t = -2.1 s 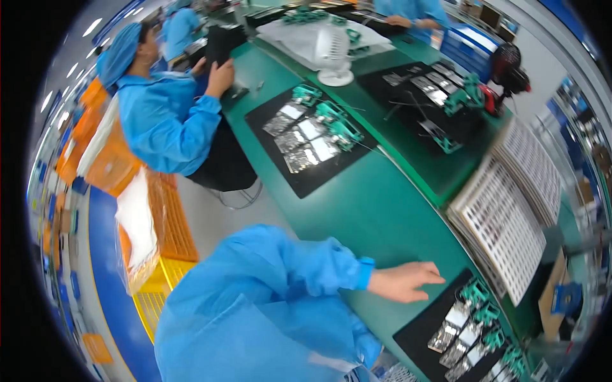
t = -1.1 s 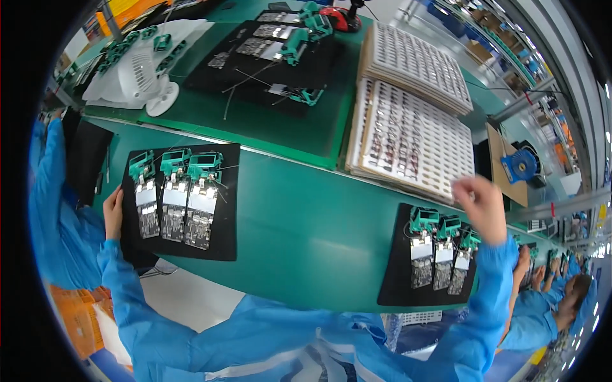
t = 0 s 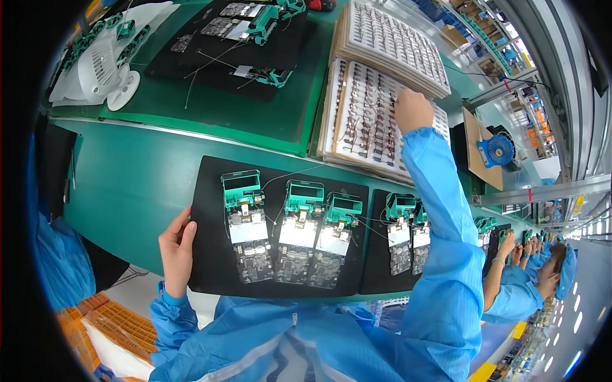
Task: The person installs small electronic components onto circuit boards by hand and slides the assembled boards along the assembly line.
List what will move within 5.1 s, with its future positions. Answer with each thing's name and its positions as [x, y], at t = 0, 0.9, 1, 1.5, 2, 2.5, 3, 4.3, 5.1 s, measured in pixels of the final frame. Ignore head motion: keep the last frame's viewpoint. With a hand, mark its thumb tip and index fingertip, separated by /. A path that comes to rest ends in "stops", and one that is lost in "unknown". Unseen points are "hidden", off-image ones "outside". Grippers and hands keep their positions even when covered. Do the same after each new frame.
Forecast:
small wired electronic component: hidden [415, 104] [395, 144] [332, 217] [337, 215] [340, 215] [337, 219] [341, 212] [341, 212]
left hand: [191, 225]/[188, 208] [249, 226]/[252, 184] [301, 222]/[306, 174] [340, 225]/[347, 218] [356, 212]/[362, 208] [350, 219]/[362, 213] [336, 226]/[361, 211] [299, 213]/[313, 200] [264, 243]/[264, 234]
right hand: [396, 105]/[400, 104] [417, 126]/[409, 119] [399, 170]/[389, 162] [358, 254]/[356, 242] [366, 239]/[365, 225] [369, 237]/[368, 226] [365, 237]/[363, 227] [319, 223]/[322, 224] [277, 246]/[276, 245]

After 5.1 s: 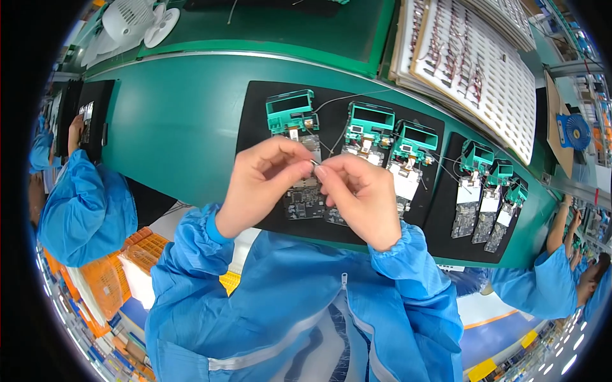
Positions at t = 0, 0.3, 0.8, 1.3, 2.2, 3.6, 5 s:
small wired electronic component: [314, 164] [274, 132] [271, 127] [275, 113] [274, 120] hidden hidden
left hand: [305, 167]/[307, 155] [265, 131]/[266, 124] [264, 129]/[266, 120] [259, 130]/[273, 110] [253, 131]/[268, 118] [259, 165]/[261, 138] [492, 251]/[481, 251]
right hand: [321, 172]/[321, 171] [283, 148]/[285, 142] [281, 146]/[281, 136] [365, 153]/[366, 140] [403, 141]/[407, 144] [375, 217]/[379, 214] [454, 274]/[455, 274]

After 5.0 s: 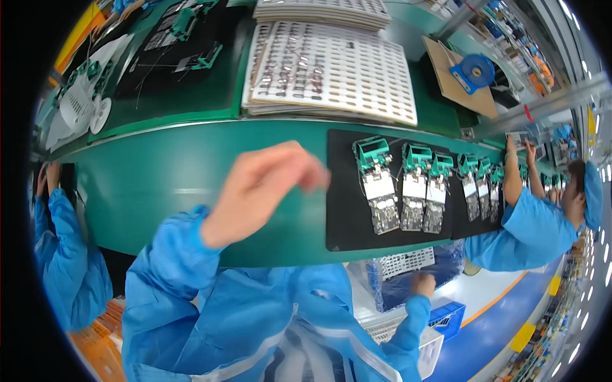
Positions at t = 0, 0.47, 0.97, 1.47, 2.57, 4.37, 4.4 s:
black mat with three circuit boards: [175, 27] [175, 27] [175, 27] [175, 27] [165, 178] [213, 185] [213, 185]
left hand: [299, 181]/[301, 191] [81, 197]/[89, 207] [72, 215]/[74, 207] [80, 173]/[87, 160] [98, 205]/[108, 187] [196, 179]/[201, 143] [195, 179]/[200, 144]
right hand: [417, 273]/[420, 273] [326, 192]/[322, 177] [179, 86]/[190, 92] [162, 70]/[168, 74] [220, 214]/[225, 216] [255, 146]/[255, 129] [258, 142]/[257, 129]

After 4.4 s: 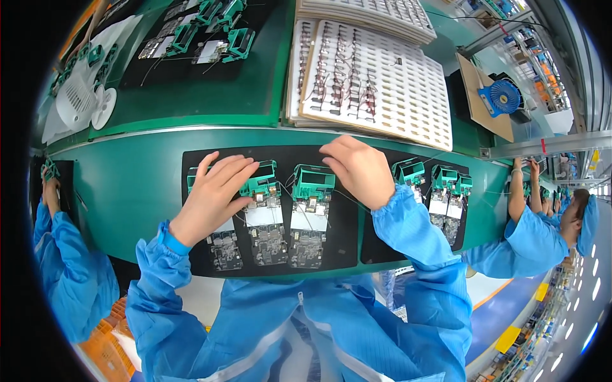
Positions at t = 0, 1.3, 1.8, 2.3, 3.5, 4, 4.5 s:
black mat with three circuit boards: [273, 212] [299, 208] stops
small wired electronic component: hidden [381, 71] [359, 158] [338, 205] [340, 196] [337, 189] [337, 189]
small wired electronic component: hidden hidden hidden hidden hidden [304, 215] [282, 187]
left hand: [245, 202]/[257, 164] [206, 220]/[200, 199] [282, 192]/[296, 157] [344, 206]/[346, 200] [331, 204]/[343, 188] [303, 220]/[306, 207] [274, 188]/[280, 182]
right hand: [326, 168]/[325, 153] [382, 73]/[379, 76] [364, 176]/[360, 172] [350, 223]/[350, 222] [350, 215]/[346, 217] [321, 214]/[317, 214] [288, 202]/[292, 202]

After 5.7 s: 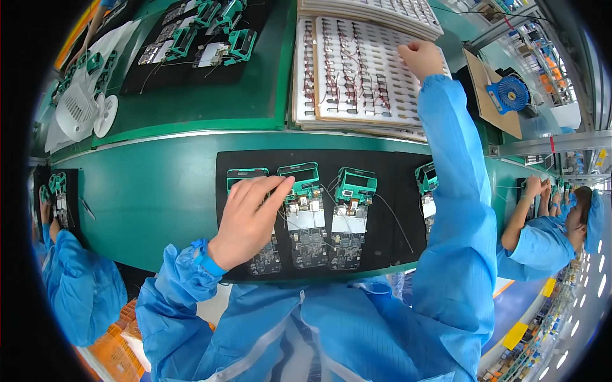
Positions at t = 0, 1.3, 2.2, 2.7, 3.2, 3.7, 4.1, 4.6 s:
black mat with three circuit boards: [311, 215] [311, 215] [311, 215] [311, 215] [311, 215] [311, 215] [311, 215] [296, 198]
small wired electronic component: hidden [230, 215] [233, 199] [230, 202] [227, 203] [225, 208] hidden hidden
left hand: [268, 209]/[288, 181] [221, 218]/[223, 210] [217, 214]/[231, 198] [212, 210]/[224, 200] [209, 213]/[220, 201] [215, 210]/[218, 207] [248, 249]/[246, 244] [219, 240]/[216, 217]
right hand: [392, 50]/[396, 54] [238, 225]/[237, 221] [330, 201]/[336, 205] [355, 195]/[357, 199] [271, 211]/[278, 216] [289, 203]/[292, 204] [263, 255]/[263, 250] [459, 281]/[460, 283]

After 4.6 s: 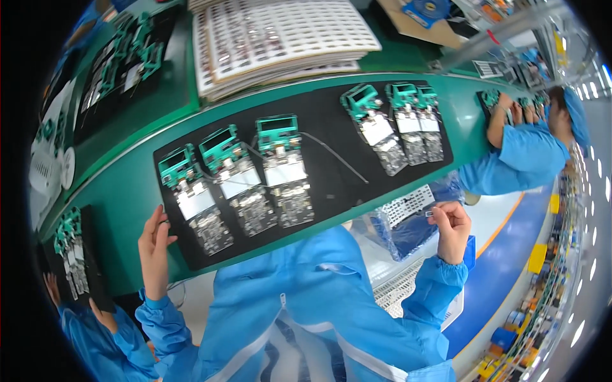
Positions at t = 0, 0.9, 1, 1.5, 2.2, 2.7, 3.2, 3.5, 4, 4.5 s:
black mat with three circuit boards: [244, 181] [388, 144] [385, 148] stops
black mat with three circuit boards: [76, 256] [76, 256] [76, 256] [76, 256] [130, 234] [144, 225] [191, 210] [220, 192] [243, 181] [243, 181]
small wired electronic component: hidden hidden hidden hidden hidden hidden hidden [264, 57] [260, 37] [245, 64]
left hand: [161, 225]/[159, 208] [347, 182]/[335, 149] [340, 195]/[332, 160] [88, 272]/[80, 262] [92, 264]/[91, 260] [105, 265]/[105, 259] [133, 250]/[132, 241] [153, 235]/[149, 223] [151, 186]/[145, 168] [232, 71]/[239, 57]
right hand: [431, 211]/[433, 212] [438, 215]/[435, 213] [425, 217]/[425, 214] [354, 116]/[354, 109] [249, 64]/[266, 58] [252, 64]/[266, 54] [259, 59]/[272, 54] [259, 59]/[266, 60] [265, 43]/[268, 44] [260, 84]/[260, 86]

